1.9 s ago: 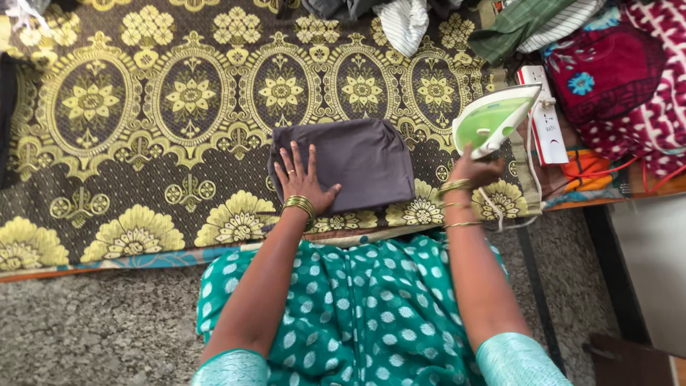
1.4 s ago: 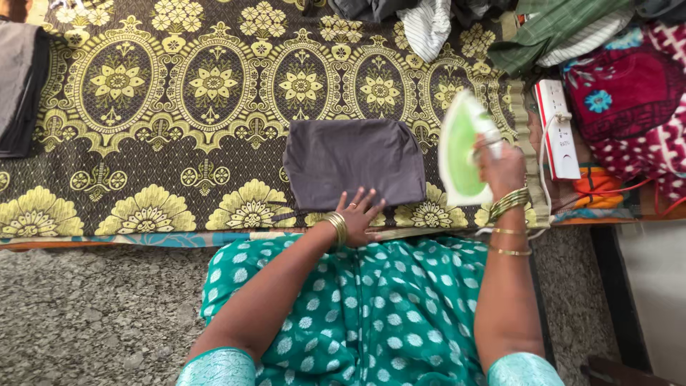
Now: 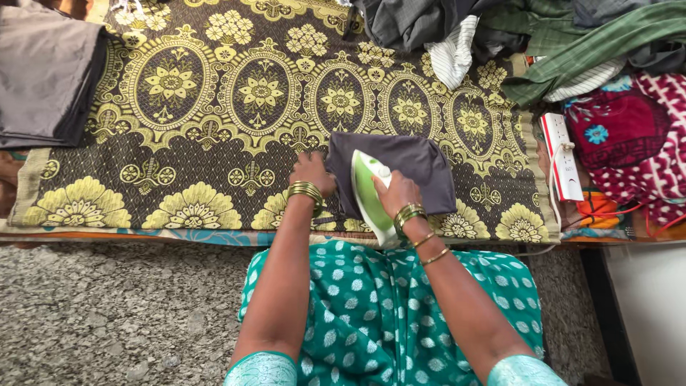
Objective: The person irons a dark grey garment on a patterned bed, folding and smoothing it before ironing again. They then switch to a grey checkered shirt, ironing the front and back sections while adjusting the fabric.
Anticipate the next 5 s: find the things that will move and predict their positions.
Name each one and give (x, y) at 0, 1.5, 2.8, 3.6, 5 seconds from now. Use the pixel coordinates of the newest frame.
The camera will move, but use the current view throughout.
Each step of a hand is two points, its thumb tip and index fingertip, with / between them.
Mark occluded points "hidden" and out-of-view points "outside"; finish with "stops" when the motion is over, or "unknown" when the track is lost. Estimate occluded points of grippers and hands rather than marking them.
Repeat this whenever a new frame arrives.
dark grey folded garment: (392, 174) (392, 174) (385, 174) (370, 124) (360, 154)
green and white iron: (374, 196) (523, 189) (533, 169) stops
left hand: (334, 180)/(316, 155) (347, 199)/(330, 147) (376, 223)/(371, 180) (327, 148)/(346, 142) (304, 145)/(292, 147)
right hand: (372, 178)/(391, 180) (530, 177)/(531, 174) (418, 170)/(431, 167) (375, 172)/(366, 153) (407, 161)/(419, 151)

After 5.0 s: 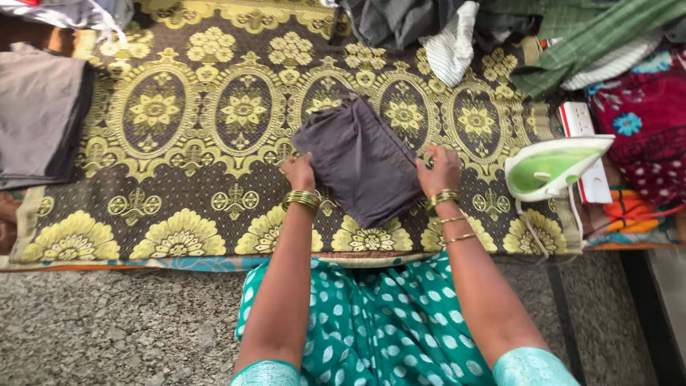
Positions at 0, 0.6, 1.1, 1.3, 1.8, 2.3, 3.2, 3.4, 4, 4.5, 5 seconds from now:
green and white iron: (553, 167) (553, 167) (553, 167) (553, 167) (553, 167) (553, 167) (553, 167) (553, 167) (519, 152) (365, 188) (354, 165)
left hand: (305, 154)/(295, 156) (352, 179)/(341, 155) (378, 215)/(343, 156) (372, 213)/(347, 156) (367, 189)/(332, 135) (361, 193)/(320, 140) (363, 197)/(324, 146) (380, 200)/(355, 158) (362, 181)/(337, 146) (320, 183)/(313, 149) (318, 187)/(310, 151)
right hand: (413, 163)/(426, 151) (409, 165)/(422, 167) (390, 159)/(390, 149) (346, 179)/(342, 154) (376, 107)/(380, 107) (372, 106)/(380, 108) (452, 203)/(456, 183) (522, 214)/(544, 210) (529, 156)/(529, 160) (359, 170)/(380, 172) (348, 152)/(369, 149)

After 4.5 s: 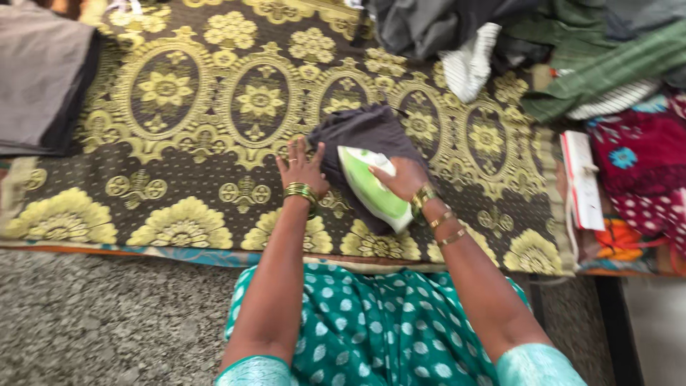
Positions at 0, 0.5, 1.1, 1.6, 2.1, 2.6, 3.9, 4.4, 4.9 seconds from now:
green and white iron: (374, 188) (364, 163) (374, 162) (383, 162) (392, 181) (397, 136) (545, 210) (557, 165) (543, 178)
left hand: (325, 177)/(321, 141) (323, 180)/(317, 143) (337, 172)/(314, 142) (346, 195)/(314, 145) (345, 195)/(314, 144) (349, 195)/(314, 142) (348, 189)/(311, 137) (360, 186)/(316, 132) (370, 188)/(332, 159)
right hand: (371, 169)/(389, 172) (360, 148)/(379, 149) (369, 146)/(388, 146) (379, 144)/(398, 147) (387, 163)/(410, 161) (395, 119)/(416, 119) (552, 197)/(564, 203) (538, 181)/(544, 179) (495, 192)/(505, 202)

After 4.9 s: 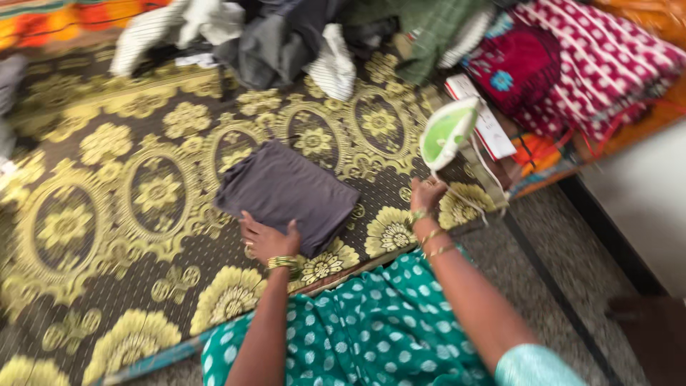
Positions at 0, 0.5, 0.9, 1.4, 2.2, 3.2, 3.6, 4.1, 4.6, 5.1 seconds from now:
dark grey folded garment: (287, 195) (284, 190) (271, 247) (148, 278) outside outside outside stops
left hand: (292, 223)/(243, 215) (292, 234)/(292, 233) (266, 234)/(277, 222) (143, 283)/(140, 263) outside outside (126, 271)/(80, 262) (124, 285)/(71, 294) (289, 241)/(260, 224) (287, 226)/(259, 206)
right hand: (410, 174)/(424, 178) (318, 211)/(317, 218) (285, 284)/(288, 287) (277, 263)/(275, 265) (234, 257)/(233, 226) (228, 261)/(227, 233) (231, 251)/(232, 221) (249, 251)/(253, 219) (303, 177)/(314, 150) (289, 74)/(287, 75)

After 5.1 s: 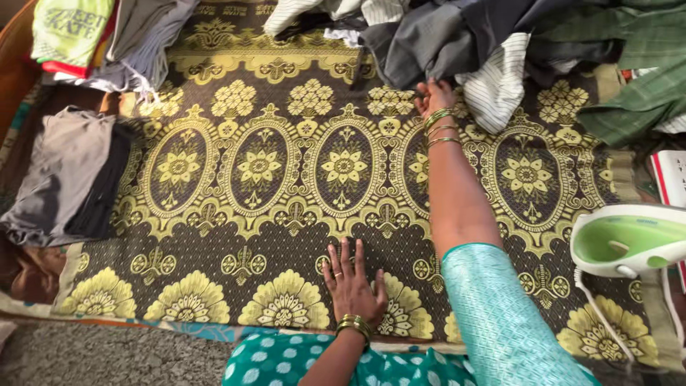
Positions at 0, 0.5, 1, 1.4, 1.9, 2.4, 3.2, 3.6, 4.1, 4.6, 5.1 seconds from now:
grey checkered shirt: (439, 38) (406, 185) (380, 185) (380, 185) (402, 191) (423, 234) (435, 254) (446, 238) (380, 263) (377, 265) (395, 131)
left hand: (378, 271)/(355, 238) (369, 273)/(351, 244) (355, 270)/(334, 240) (345, 266)/(332, 238) (398, 325)/(394, 298) outside/(418, 375) (347, 282)/(350, 279) (388, 288)/(369, 263) (213, 265)/(200, 256) (282, 217)/(262, 216) (211, 79)/(230, 91)
right hand: (432, 76)/(429, 77) (426, 326)/(423, 310) (627, 271)/(681, 272) (625, 248)/(683, 254) (614, 295)/(612, 286) (409, 261)/(408, 257) (415, 271)/(422, 251) (413, 253)/(418, 248) (552, 265)/(565, 261) (395, 197)/(400, 170) (492, 55)/(494, 63)

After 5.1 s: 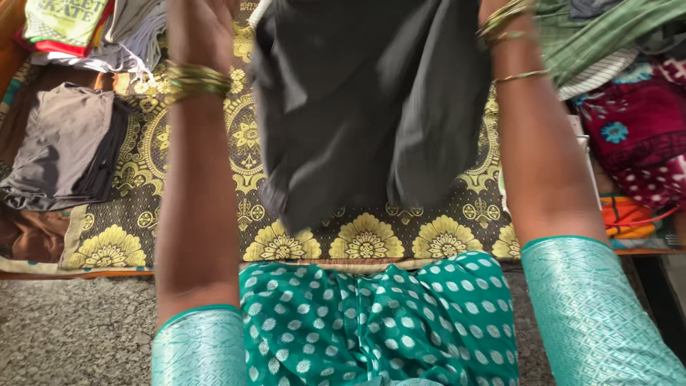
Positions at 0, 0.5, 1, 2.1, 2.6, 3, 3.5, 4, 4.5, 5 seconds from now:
grey checkered shirt: (370, 107) (378, 192) (344, 189) (233, 200) (312, 170) (303, 180) (302, 184) (301, 179) stops
left hand: (238, 50)/(247, 63) (346, 200)/(352, 207) (267, 164)/(271, 174) (168, 154)/(176, 151) unknown
right hand: (434, 46)/(436, 53) (362, 273)/(364, 270) (367, 275)/(359, 260) (369, 250)/(356, 248) (424, 192)/(434, 204) (428, 203)/(437, 202) (426, 205)/(440, 211) (424, 204)/(441, 206) (426, 199)/(443, 200) (431, 191)/(440, 204)

